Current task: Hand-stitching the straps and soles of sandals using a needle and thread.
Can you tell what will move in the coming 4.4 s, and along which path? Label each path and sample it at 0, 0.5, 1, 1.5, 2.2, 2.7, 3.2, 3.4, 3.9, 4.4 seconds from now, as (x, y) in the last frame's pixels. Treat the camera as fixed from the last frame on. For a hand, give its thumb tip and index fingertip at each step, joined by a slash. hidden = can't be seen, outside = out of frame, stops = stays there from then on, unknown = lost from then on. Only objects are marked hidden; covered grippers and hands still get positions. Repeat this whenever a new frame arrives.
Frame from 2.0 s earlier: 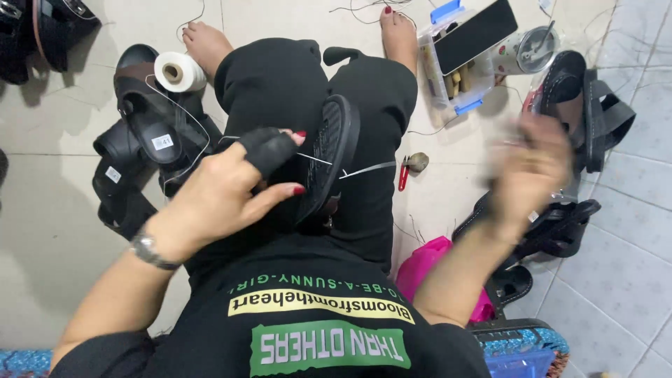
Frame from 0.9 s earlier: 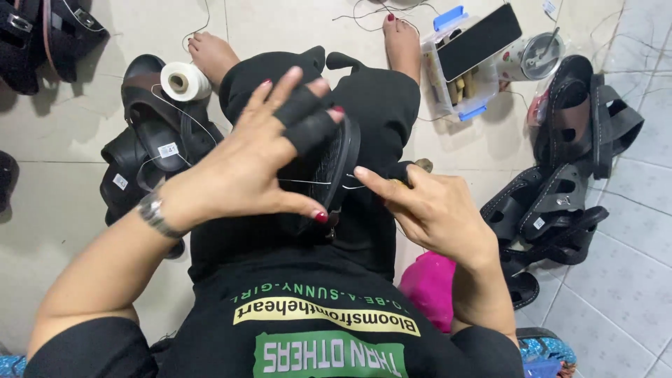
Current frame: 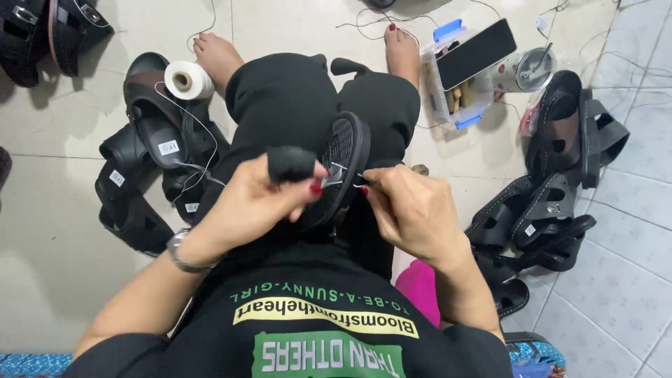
black sandal with brown straps: (341, 170) (351, 162) (349, 162) (341, 164) (341, 164) (331, 123) (336, 150) (341, 151) (344, 166) (339, 149)
wooden-handled stitching awl: (376, 185) (437, 222) (436, 220) (579, 215) (410, 155) (365, 145) (395, 188) (388, 186) (377, 203) (367, 184)
white thread: (332, 182) (332, 174) (336, 170) (320, 159) (332, 177) (314, 160) (309, 169) (313, 173) (318, 191) (332, 180)
left hand: (318, 191)/(322, 170) (335, 201)/(329, 150) (333, 211)/(334, 152) (130, 117)/(120, 86) (314, 204)/(278, 213) (323, 185)/(315, 180) (282, 179)/(274, 97) (322, 197)/(340, 116) (323, 209)/(345, 145) (305, 200)/(318, 184)
right hand: (370, 188)/(366, 174) (428, 234)/(422, 187) (417, 224)/(404, 224) (584, 199)/(603, 200) (419, 106)/(435, 108) (337, 129)/(360, 116) (381, 195)/(364, 166) (377, 192)/(358, 167) (379, 213)/(351, 187) (365, 189)/(360, 173)

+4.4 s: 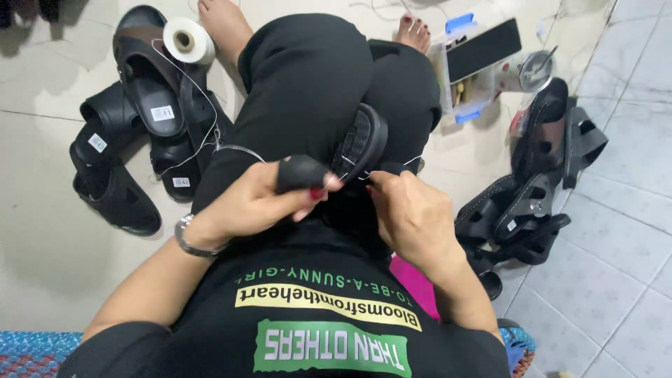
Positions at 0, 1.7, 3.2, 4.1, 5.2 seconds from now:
black sandal with brown straps: (359, 145) (359, 145) (360, 157) (348, 155) (348, 155)
wooden-handled stitching awl: (379, 184) hidden (403, 205) (374, 182) (448, 207)
white thread: (344, 176) (318, 154) (324, 180) (336, 171) (319, 167)
left hand: (315, 196)/(332, 180) (136, 104)/(106, 93) (334, 202)/(362, 126) (347, 194)/(331, 169) (291, 160)/(275, 126)

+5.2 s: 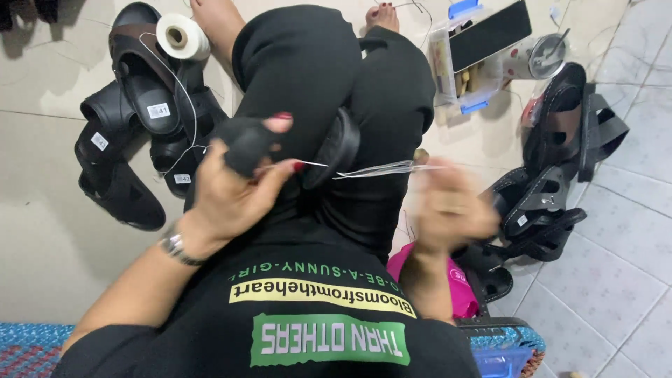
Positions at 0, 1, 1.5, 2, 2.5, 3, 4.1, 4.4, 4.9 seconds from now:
black sandal with brown straps: (336, 147) (336, 147) (336, 147) (346, 155) (350, 148) (349, 157) (352, 147) (353, 151) (332, 140)
wooden-handled stitching awl: (449, 202) (445, 156) (397, 192) (378, 177) (378, 176) (419, 206) (428, 205) (435, 207) (536, 222)
white thread: (315, 164) (329, 208) (312, 175) (318, 173) (339, 171) (366, 187) (363, 195) (368, 193) (304, 158)
left hand: (286, 157)/(267, 123) (303, 241)/(260, 241) (287, 184)/(279, 107) (332, 200)/(345, 128) (333, 189)/(326, 166) (329, 200)/(326, 154) (353, 187)/(359, 129) (352, 186)/(365, 128) (223, 127)/(213, 106)
right hand: (440, 171)/(441, 161) (422, 142)/(429, 142) (388, 202)/(366, 173) (365, 194)/(357, 170) (370, 181)/(369, 164) (377, 213)/(381, 204) (393, 215)/(394, 208) (407, 228)/(402, 224) (502, 206)/(511, 195)

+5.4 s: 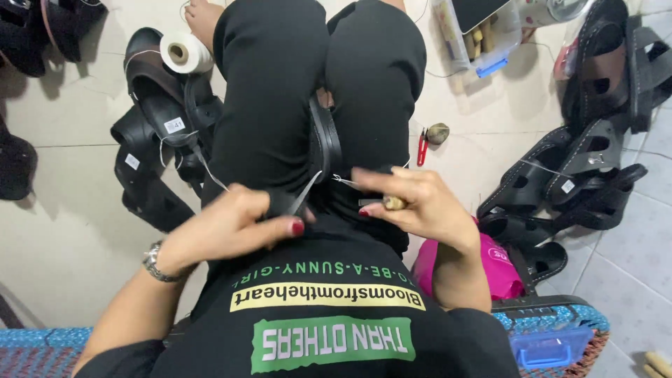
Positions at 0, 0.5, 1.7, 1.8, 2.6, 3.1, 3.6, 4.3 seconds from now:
wooden-handled stitching awl: (395, 202) (432, 141) (359, 168) (361, 170) (406, 209) (401, 193) (661, 226) (411, 156)
white thread: (309, 189) (306, 190) (305, 166) (312, 178) (354, 180) (354, 176) (291, 162) (341, 172)
left hand: (292, 221)/(278, 218) (228, 229)/(206, 234) (318, 181)/(302, 132) (289, 187)/(282, 177) (342, 207)/(326, 135) (342, 177)/(327, 138) (161, 104)/(112, 83) (315, 179)/(277, 181)
right hand: (372, 211)/(368, 175) (407, 134)/(416, 123) (349, 181)/(343, 155) (354, 176)/(351, 159) (384, 221)/(380, 179) (384, 198)/(383, 195) outside (412, 157)/(403, 162)

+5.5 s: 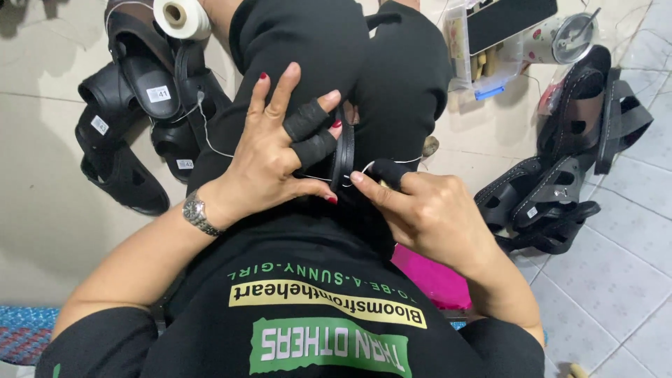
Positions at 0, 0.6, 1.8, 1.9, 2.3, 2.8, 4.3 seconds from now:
black sandal with brown straps: (343, 147) (342, 140) (338, 140) (328, 139) (339, 141) (332, 128) (345, 141)
wooden-handled stitching awl: (382, 183) (372, 176) (420, 193) (426, 191) (415, 187) (428, 187) (411, 204)
white thread: (317, 178) (333, 170) (318, 165) (298, 165) (359, 182) (367, 168) (325, 184)
left hand: (337, 194)/(342, 135) (322, 180)/(324, 165) (338, 195)/(322, 128) (293, 186)/(253, 109) (346, 201)/(344, 136) (343, 175)/(349, 157) (307, 223)/(286, 213)
right hand: (386, 204)/(355, 175) (370, 180)/(367, 168) (385, 207)/(388, 191) (388, 211)/(402, 180) (377, 200)/(381, 195) (388, 196)/(395, 162) (380, 203)/(381, 174)

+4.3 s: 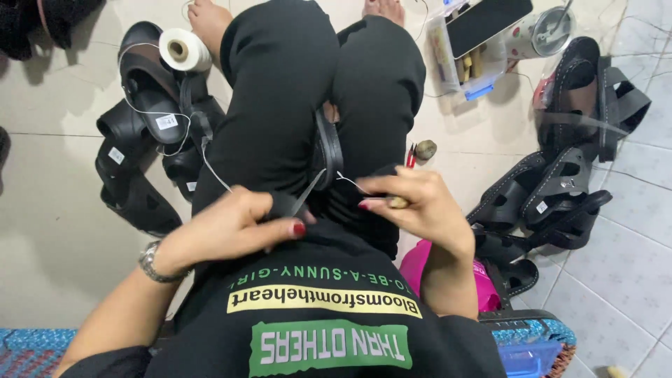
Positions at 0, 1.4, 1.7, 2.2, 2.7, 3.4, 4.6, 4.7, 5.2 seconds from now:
black sandal with brown straps: (330, 145) (330, 145) (342, 97) (350, 96) (341, 94) (348, 96) (329, 104) (333, 100) (334, 106)
wooden-handled stitching awl: (398, 202) (395, 192) (380, 187) (368, 188) (359, 180) (410, 220) (384, 198) (374, 197) (382, 220)
white thread: (312, 187) (297, 183) (302, 181) (305, 182) (322, 182) (360, 187) (337, 193) (331, 192) (352, 180)
left hand: (295, 224)/(276, 216) (227, 155)/(183, 135) (320, 192)/(321, 122) (318, 194)/(330, 135) (292, 202)/(299, 183) (350, 182)/(314, 150) (342, 180)/(319, 158) (342, 182)/(317, 159) (326, 192)/(323, 154)
right hand: (369, 203)/(366, 174) (390, 203)/(368, 175) (370, 196)/(342, 174) (369, 199)/(339, 179) (356, 184)/(353, 170) (381, 226)/(382, 195) (355, 209)/(350, 187) (341, 200)/(340, 196) (373, 222)/(362, 209)

